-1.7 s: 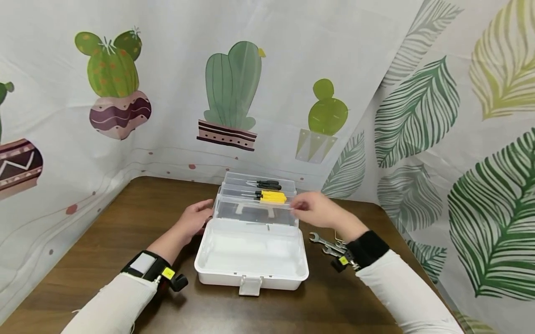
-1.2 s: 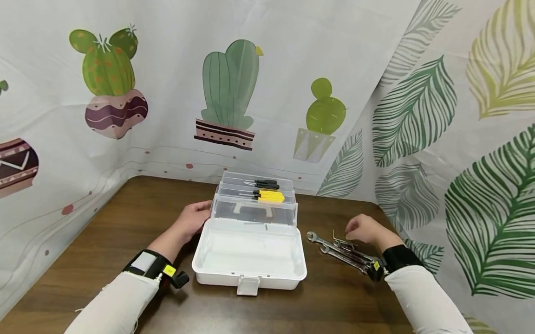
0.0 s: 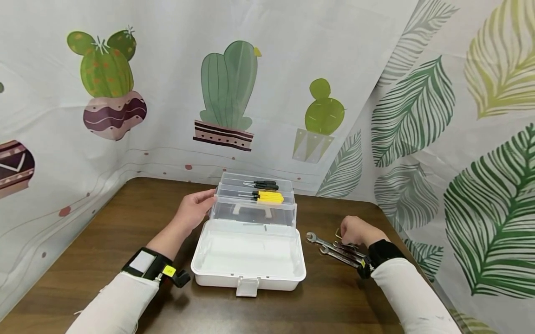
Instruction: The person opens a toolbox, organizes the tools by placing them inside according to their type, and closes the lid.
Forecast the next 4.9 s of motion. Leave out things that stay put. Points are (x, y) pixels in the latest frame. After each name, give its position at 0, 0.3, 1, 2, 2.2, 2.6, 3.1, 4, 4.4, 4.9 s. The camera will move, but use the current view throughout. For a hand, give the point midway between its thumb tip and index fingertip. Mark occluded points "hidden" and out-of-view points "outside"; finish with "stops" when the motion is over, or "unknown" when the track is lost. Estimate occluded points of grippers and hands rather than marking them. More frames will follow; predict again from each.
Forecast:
brass-colored hex key: (339, 234) (341, 235) (333, 208) (258, 204) (253, 216) hidden hidden (250, 220) (257, 221) (257, 221)
right hand: (341, 240) (343, 241) (334, 213) (265, 207) (258, 213) (256, 222) (255, 219) (254, 219) (258, 216) (302, 204)

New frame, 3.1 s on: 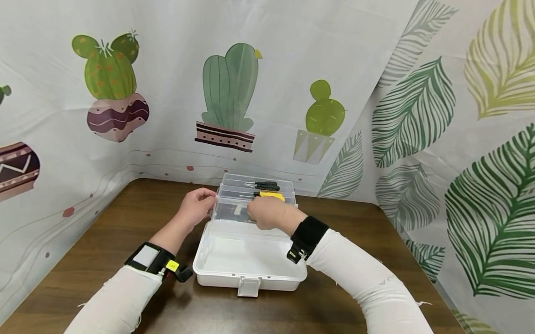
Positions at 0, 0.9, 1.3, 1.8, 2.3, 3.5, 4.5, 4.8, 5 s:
metal hex key: (348, 246) (348, 246) (348, 246) (348, 246) (348, 246) (346, 244) (345, 233) (337, 216) (326, 206)
right hand: (256, 220) (255, 220) (259, 216) (303, 205) (338, 230) (347, 243) (346, 235) (337, 218) (326, 208)

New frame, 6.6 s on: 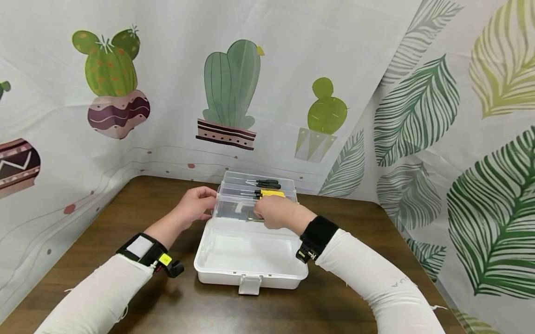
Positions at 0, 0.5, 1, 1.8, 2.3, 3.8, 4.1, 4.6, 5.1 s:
large combination wrench: (341, 250) (341, 250) (341, 250) (341, 250) (341, 250) (342, 250) (342, 251) (343, 241) (324, 224)
right hand: (265, 216) (265, 218) (264, 219) (308, 216) (337, 245) (340, 250) (341, 249) (340, 241) (323, 224)

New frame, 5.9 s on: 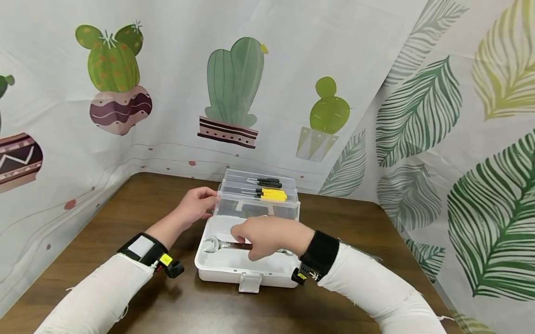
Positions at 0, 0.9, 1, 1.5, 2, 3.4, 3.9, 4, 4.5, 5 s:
large combination wrench: (247, 247) (248, 260) (248, 262) (250, 264) (252, 263) (257, 262) stops
right hand: (246, 248) (248, 260) (249, 261) (249, 263) (246, 265) (247, 253) (313, 231) (325, 233) (350, 246) (350, 249)

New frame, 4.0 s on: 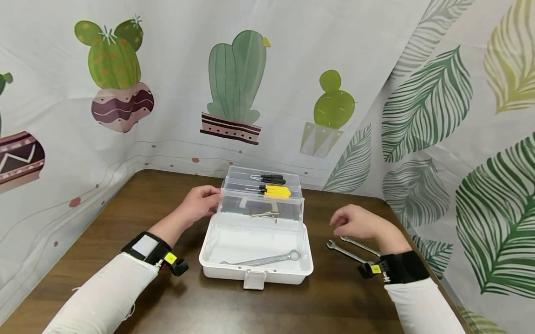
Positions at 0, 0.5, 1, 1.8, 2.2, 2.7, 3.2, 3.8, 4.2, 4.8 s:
small open-ended wrench: (362, 248) (362, 248) (362, 246) (363, 244) (363, 245) (365, 248) (365, 249) (359, 239) (343, 225) (296, 210)
right hand: (330, 230) (355, 243) (355, 246) (356, 243) (357, 244) (359, 247) (358, 249) (352, 236) (336, 224) (291, 209)

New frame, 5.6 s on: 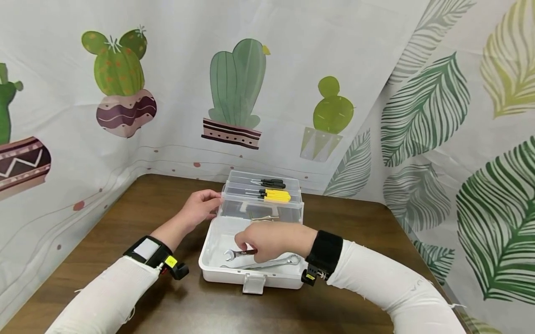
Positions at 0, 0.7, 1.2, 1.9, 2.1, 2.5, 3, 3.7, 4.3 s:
small open-ended wrench: (253, 251) (259, 262) (258, 260) (257, 260) (258, 259) (263, 256) stops
right hand: (249, 252) (253, 263) (254, 263) (255, 263) (254, 262) (253, 254) (296, 234) (347, 256) (348, 259)

